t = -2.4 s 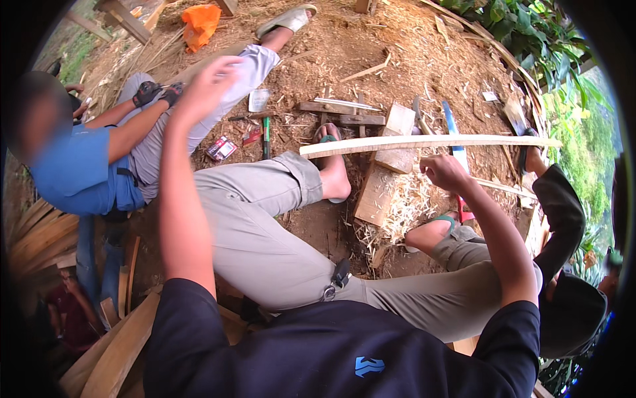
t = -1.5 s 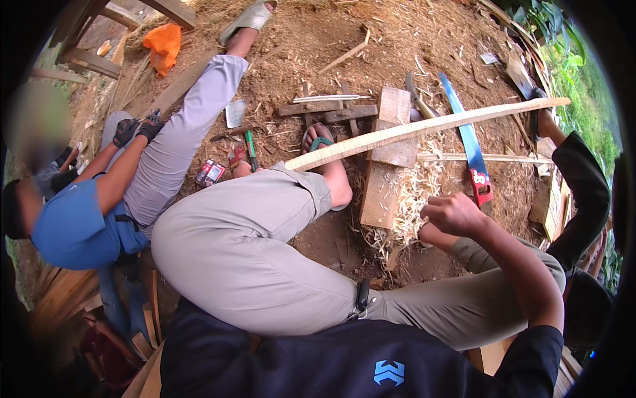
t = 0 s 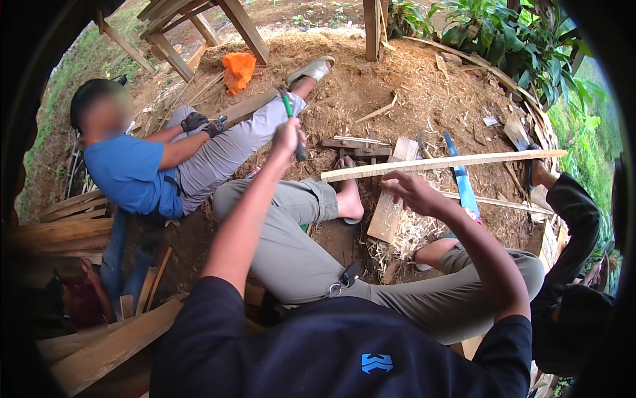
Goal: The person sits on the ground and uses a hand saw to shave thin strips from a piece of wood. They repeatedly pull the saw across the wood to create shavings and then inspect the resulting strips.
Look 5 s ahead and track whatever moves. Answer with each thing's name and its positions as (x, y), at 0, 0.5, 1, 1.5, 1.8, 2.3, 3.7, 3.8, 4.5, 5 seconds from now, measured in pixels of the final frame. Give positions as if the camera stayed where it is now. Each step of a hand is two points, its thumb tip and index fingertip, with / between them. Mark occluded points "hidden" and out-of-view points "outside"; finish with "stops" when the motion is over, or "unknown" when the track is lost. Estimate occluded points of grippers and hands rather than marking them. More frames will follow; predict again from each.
green and black hammer: (292, 123) (348, 156) (372, 160) (368, 160) (361, 169) (360, 167) (360, 168) (361, 167) (367, 165) (361, 167)
left hand: (298, 120)/(304, 128) (360, 154)/(359, 163) (366, 184)/(366, 183) (317, 149)/(314, 156) (322, 164)/(322, 174) (324, 167)/(324, 174) (323, 169)/(319, 171) (323, 169)/(320, 171) (370, 171)/(372, 158) (371, 171)/(377, 161)
right hand: (389, 185)/(387, 181) (375, 193)/(374, 170) (407, 161)/(405, 165) (403, 153)/(400, 157) (393, 157)/(390, 161) (387, 159)/(394, 163) (388, 167)/(395, 159) (389, 168)/(394, 159) (389, 168)/(393, 161) (432, 164)/(439, 156)

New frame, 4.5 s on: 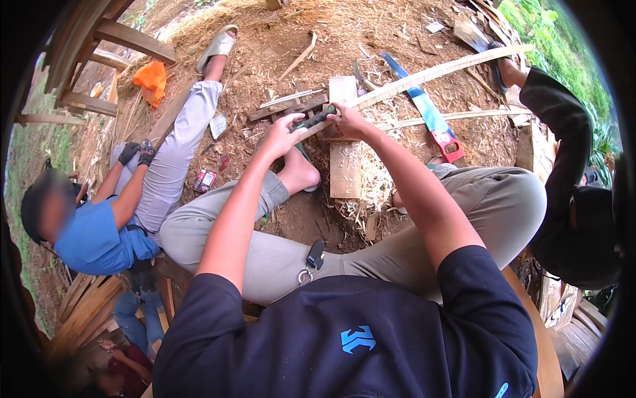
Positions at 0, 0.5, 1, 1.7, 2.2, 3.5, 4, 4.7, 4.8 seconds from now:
red-handled hand saw: (426, 109) (426, 109) (423, 104) (424, 105) (434, 97) (488, 84) (367, 142) (364, 163) (359, 161)
long pale wooden strip: (396, 88) (395, 88) (382, 92) (388, 89) (381, 91) (378, 93) (384, 89) stops
right hand: (327, 117)/(330, 107) (373, 96)/(380, 83) (440, 150)/(448, 149) (442, 150)/(450, 150) (462, 122)/(470, 127) (533, 100)/(525, 98) (393, 168)/(395, 176) (389, 197)/(392, 212) (384, 196)/(387, 209)

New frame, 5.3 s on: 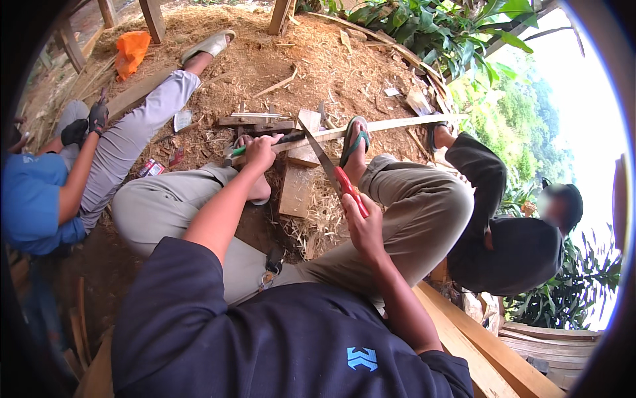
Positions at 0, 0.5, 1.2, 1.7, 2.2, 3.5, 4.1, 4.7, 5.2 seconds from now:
green and black hammer: (263, 145) (261, 146) (262, 144) (260, 143) (259, 144) (193, 133) (199, 138) stops
red-handled hand saw: (331, 169) (339, 171) (338, 173) (342, 174) (345, 186) (354, 189) (348, 191) (348, 196) (342, 193)
long pale wooden strip: (344, 131) (346, 127) (351, 131) (349, 131) (345, 131) (334, 127) (341, 129) (366, 127) (346, 126)
left hand: (271, 149)/(282, 134) (273, 151)/(280, 136) (273, 150)/(277, 134) (273, 151)/(277, 133) (273, 146)/(274, 133) (202, 130)/(198, 121) (268, 160)/(261, 146) (271, 159)/(262, 155) (265, 159)/(264, 150)
right hand: (347, 196)/(347, 208) (360, 197)/(357, 212) (348, 200)/(348, 210) (362, 202)/(360, 214) (368, 221)/(365, 235) (390, 224)/(388, 240) (373, 229)/(371, 240) (361, 232)/(363, 243) (358, 230)/(358, 245)

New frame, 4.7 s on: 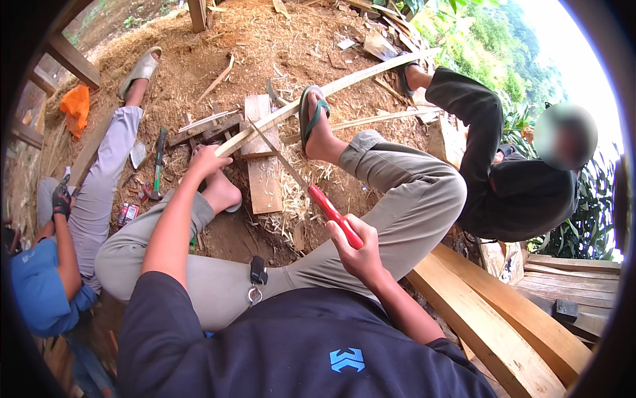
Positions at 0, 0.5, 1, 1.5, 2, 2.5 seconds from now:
red-handled hand saw: (305, 186) (299, 185) (306, 176) (309, 163) (321, 160) (301, 156)
long pale wooden strip: (310, 98) (286, 104) (281, 106) (277, 111) (277, 108) (271, 97)
left hand: (231, 161)/(222, 159) (225, 162)/(222, 154) (225, 162)/(225, 157) (231, 164)/(227, 153) (228, 165)/(227, 157) (213, 152)/(214, 144)
right hand: (330, 225)/(338, 235) (327, 222)/(333, 237) (347, 210)/(349, 226) (355, 186)/(357, 204) (362, 196)/(363, 212) (339, 188)/(341, 202)

